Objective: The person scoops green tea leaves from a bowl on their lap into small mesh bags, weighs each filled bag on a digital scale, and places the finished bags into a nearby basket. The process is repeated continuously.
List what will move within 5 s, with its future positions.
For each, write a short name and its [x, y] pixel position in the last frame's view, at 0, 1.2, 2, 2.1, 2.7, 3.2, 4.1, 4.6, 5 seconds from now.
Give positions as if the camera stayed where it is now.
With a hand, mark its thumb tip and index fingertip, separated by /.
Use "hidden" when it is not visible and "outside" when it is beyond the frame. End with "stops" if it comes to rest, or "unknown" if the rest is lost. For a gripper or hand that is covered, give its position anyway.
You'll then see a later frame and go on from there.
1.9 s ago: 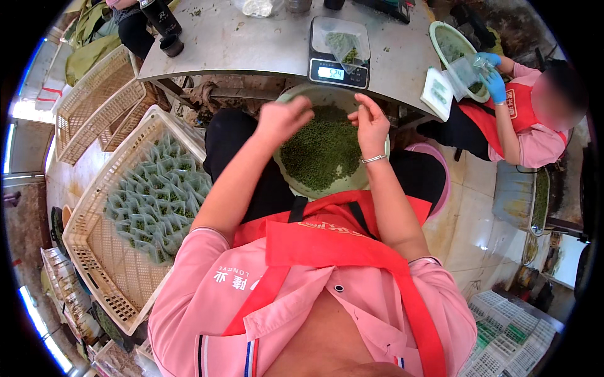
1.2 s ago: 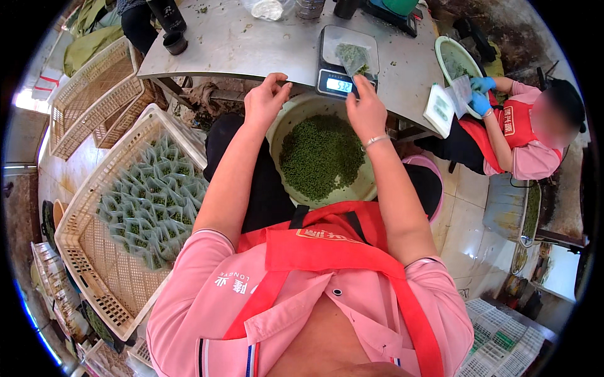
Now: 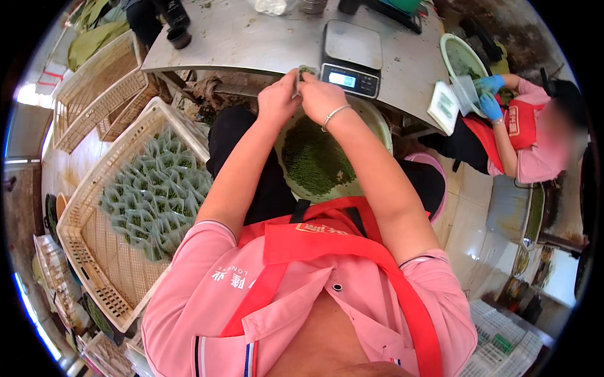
small clear bag of green tea: [305, 75] [298, 75] [104, 263] [115, 267] [132, 231] hidden hidden hidden hidden
small clear bag of green tea: hidden hidden hidden hidden hidden hidden [338, 134] [312, 141] [307, 150]
left hand: [300, 95]/[295, 70] [299, 77]/[281, 69] [107, 259]/[106, 262] [112, 262]/[111, 266] [139, 227]/[121, 215] [245, 156]/[242, 136] [316, 135]/[320, 134] [319, 162]/[308, 157] [321, 164]/[310, 162]
right hand: [308, 99]/[302, 91] [371, 134]/[366, 129] [340, 156]/[337, 152] [340, 157]/[337, 152] [404, 114]/[406, 110] [429, 108]/[440, 108] [371, 129]/[358, 131] [327, 154]/[325, 154] [324, 159]/[325, 160]

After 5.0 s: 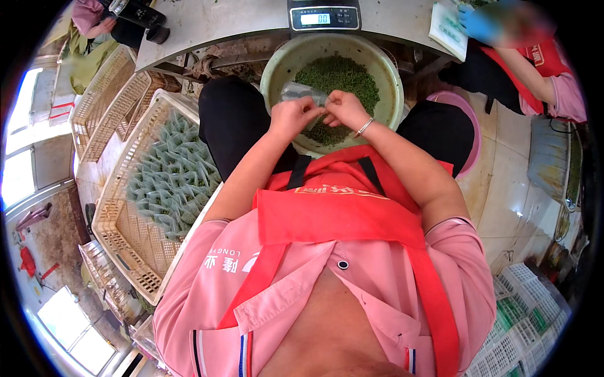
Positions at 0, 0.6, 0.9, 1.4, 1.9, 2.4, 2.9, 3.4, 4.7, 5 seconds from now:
small clear bag of green tea: [303, 98] [287, 70] [291, 74] [298, 73] [317, 77] [323, 84] [329, 82] [311, 73] [325, 81] [322, 79]
left hand: [320, 110]/[309, 109] [291, 76]/[286, 73] [287, 74]/[284, 73] [295, 72]/[292, 73] [314, 80]/[310, 79] [316, 81]/[314, 83] [322, 84]/[317, 84] [298, 66]/[297, 66] [312, 75]/[310, 76] [306, 73]/[304, 75]
right hand: [324, 105]/[326, 106] [329, 72]/[331, 61] [324, 86]/[335, 73] [325, 96]/[323, 101] [328, 59]/[326, 58] [331, 73]/[332, 57] [326, 87]/[336, 85] [347, 103]/[360, 86] [335, 77]/[337, 73] [342, 68]/[341, 66]

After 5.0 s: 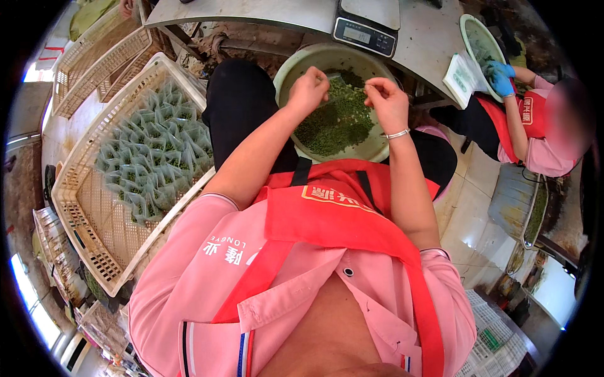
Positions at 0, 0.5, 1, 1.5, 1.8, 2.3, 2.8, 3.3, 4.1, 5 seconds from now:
small clear bag of green tea: [338, 90] [339, 93] [346, 85] [340, 92] [337, 79] [339, 90] [375, 12] stops
left hand: [326, 80]/[322, 81] [334, 87]/[331, 85] [341, 104]/[337, 71] [329, 99]/[337, 76] [325, 93]/[324, 70] [330, 103]/[335, 78] [298, 52]/[293, 42] [314, 66]/[312, 58] [318, 77]/[317, 68] [339, 86]/[339, 85]
right hand: [367, 86]/[366, 84] [340, 112]/[335, 100] [346, 95]/[348, 90] [343, 108]/[340, 97] [367, 105]/[368, 98] [348, 95]/[344, 92] [376, 37]/[377, 27] [316, 140]/[313, 130] [374, 37]/[372, 16] [344, 80]/[344, 81]

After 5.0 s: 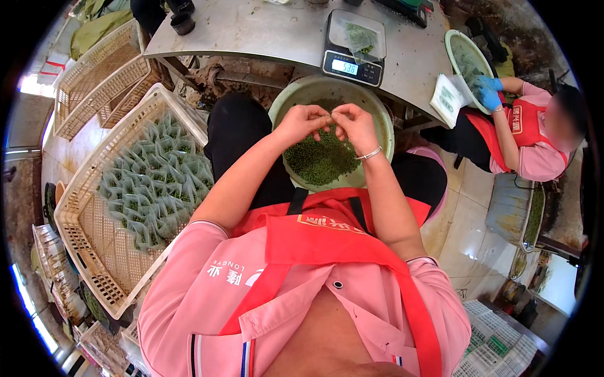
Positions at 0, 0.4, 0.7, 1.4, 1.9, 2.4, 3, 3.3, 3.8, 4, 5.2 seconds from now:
small clear bag of green tea: [360, 40] [360, 40] [360, 40] [356, 31] [305, 60] [305, 63] [190, 89] [93, 230] [146, 234] hidden hidden
left hand: [329, 120]/[329, 118] [323, 110]/[322, 111] [325, 125]/[322, 117] [302, 67]/[298, 53] [304, 76]/[296, 56] [314, 79]/[297, 55] [175, 96]/[181, 85] [91, 234]/[87, 232] [137, 229]/[132, 231] [130, 227]/[121, 228] [288, 103]/[286, 93]
right hand: [334, 113]/[334, 114] [342, 126]/[341, 125] [333, 142]/[331, 143] [355, 47]/[356, 47] [311, 74]/[307, 73] [317, 80]/[308, 72] [327, 156]/[323, 152] [328, 157]/[324, 153] [329, 160]/[326, 155] [328, 150]/[326, 147] [317, 162]/[317, 143]

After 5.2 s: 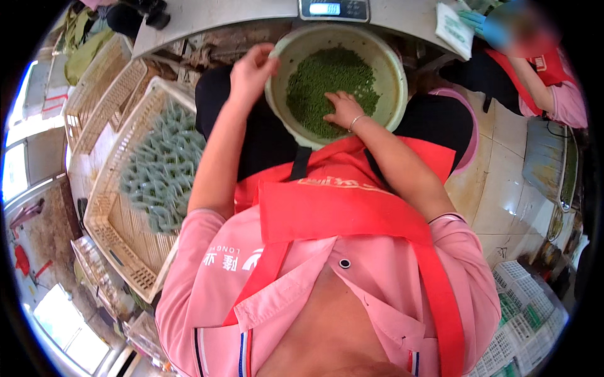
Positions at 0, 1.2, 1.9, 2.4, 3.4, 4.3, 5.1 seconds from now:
left hand: [275, 58]/[272, 49] [276, 44]/[271, 39] [278, 44]/[274, 38] [277, 46]/[272, 42] [281, 51]/[278, 48] [334, 125]/[333, 122] [337, 111]/[337, 109]
right hand: [328, 115]/[325, 95] [360, 61]/[362, 54] [341, 102]/[333, 98] [315, 121]/[302, 111] [315, 109]/[315, 107] [339, 114]/[338, 111] [343, 99]/[343, 96]

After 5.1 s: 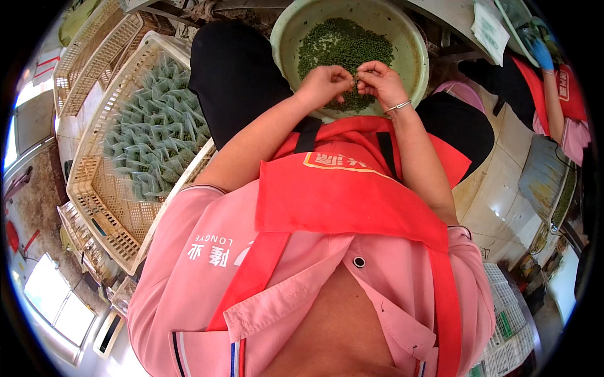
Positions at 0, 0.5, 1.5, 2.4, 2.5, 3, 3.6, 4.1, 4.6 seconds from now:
left hand: [351, 84]/[351, 81] [341, 72]/[329, 74] outside outside outside outside outside outside outside
right hand: [360, 72]/[360, 69] [355, 67]/[356, 65] [308, 57]/[308, 57] [308, 44]/[308, 42] [307, 43]/[307, 41] [311, 26]/[313, 26] [501, 70]/[489, 69] [423, 65]/[422, 61] [364, 70]/[371, 68]

